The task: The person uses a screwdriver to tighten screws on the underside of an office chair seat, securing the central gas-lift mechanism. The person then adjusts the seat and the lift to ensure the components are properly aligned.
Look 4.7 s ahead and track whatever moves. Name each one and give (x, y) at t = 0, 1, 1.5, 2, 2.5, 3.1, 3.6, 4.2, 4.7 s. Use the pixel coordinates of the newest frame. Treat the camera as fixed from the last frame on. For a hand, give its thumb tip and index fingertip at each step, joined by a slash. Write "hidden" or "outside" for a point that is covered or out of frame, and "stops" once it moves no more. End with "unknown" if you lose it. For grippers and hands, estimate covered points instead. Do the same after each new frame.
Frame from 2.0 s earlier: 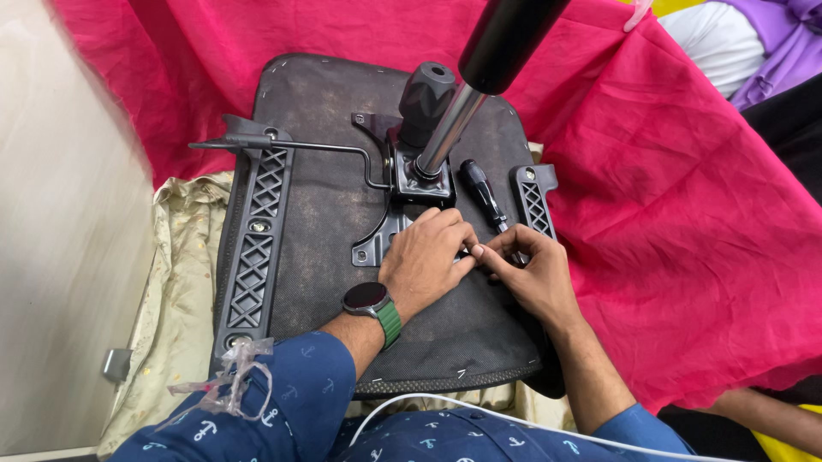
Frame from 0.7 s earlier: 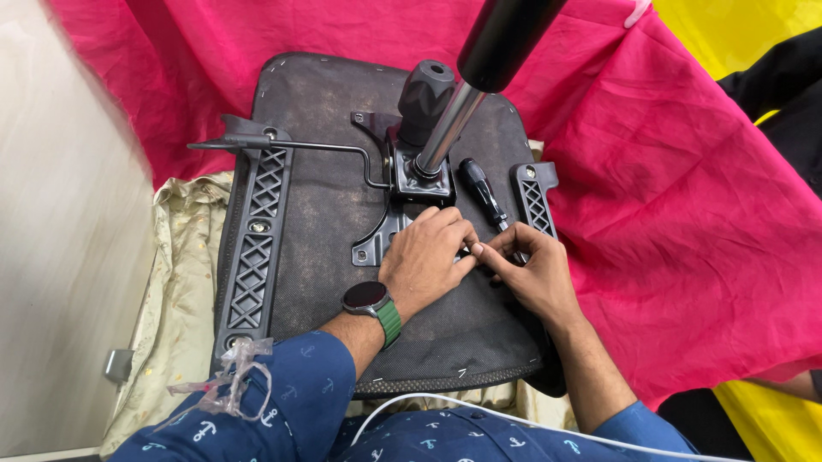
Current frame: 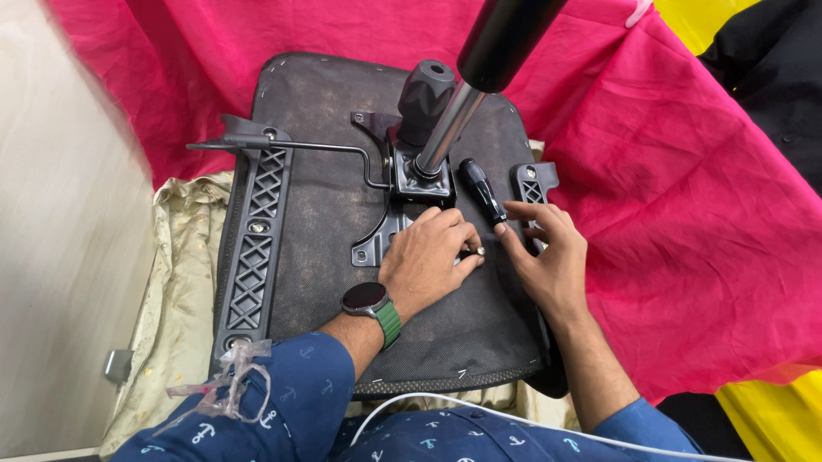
black-handled screwdriver: (489, 201) (493, 207) (519, 195) (539, 188) (578, 188) (565, 184) (556, 185) (550, 185) (543, 184)
right hand: (501, 225)/(508, 203) (500, 230)/(502, 207) (539, 205)/(512, 201) (534, 206)/(516, 195) (540, 203)/(541, 188) (527, 207)/(535, 185) (517, 212)/(529, 189) (510, 213)/(526, 196) (501, 215)/(528, 196)

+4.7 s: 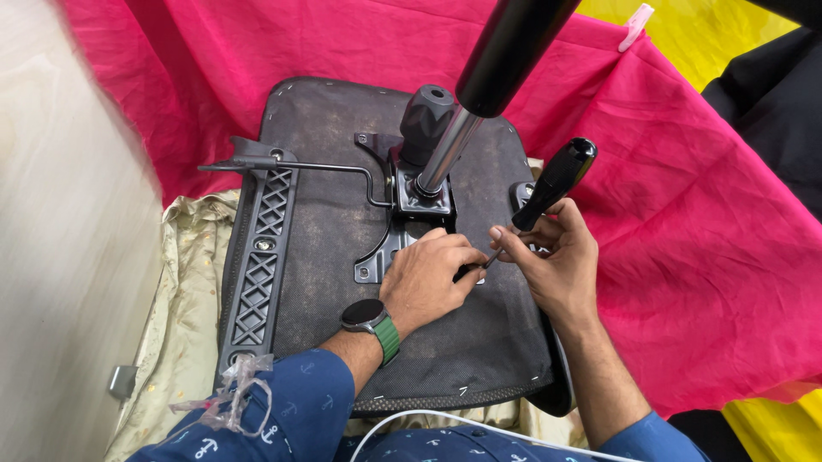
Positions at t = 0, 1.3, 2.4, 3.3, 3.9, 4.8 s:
black-handled screwdriver: (539, 200) (533, 207) (520, 196) (522, 198) (526, 206) (527, 205)
right hand: (499, 230)/(525, 211) (493, 239)/(507, 233) (491, 244)/(492, 228) (492, 245)/(493, 236) stops

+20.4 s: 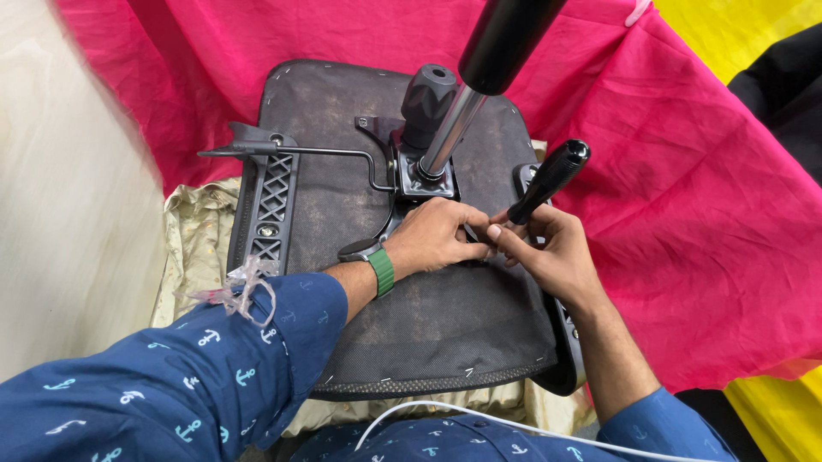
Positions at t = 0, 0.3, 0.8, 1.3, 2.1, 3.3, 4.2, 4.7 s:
left hand: (493, 255)/(487, 239) (494, 259)/(491, 239) (492, 259)/(488, 238) (493, 255)/(492, 233) (488, 260)/(476, 247) (488, 263)/(473, 253) (491, 257)/(480, 249) (491, 260)/(483, 250)
right hand: (496, 230)/(496, 221) (494, 230)/(502, 228) (494, 229)/(503, 229) (500, 231)/(499, 225) (497, 236)/(496, 229) (516, 216)/(510, 197) (508, 219)/(516, 182) (524, 206)/(525, 182)

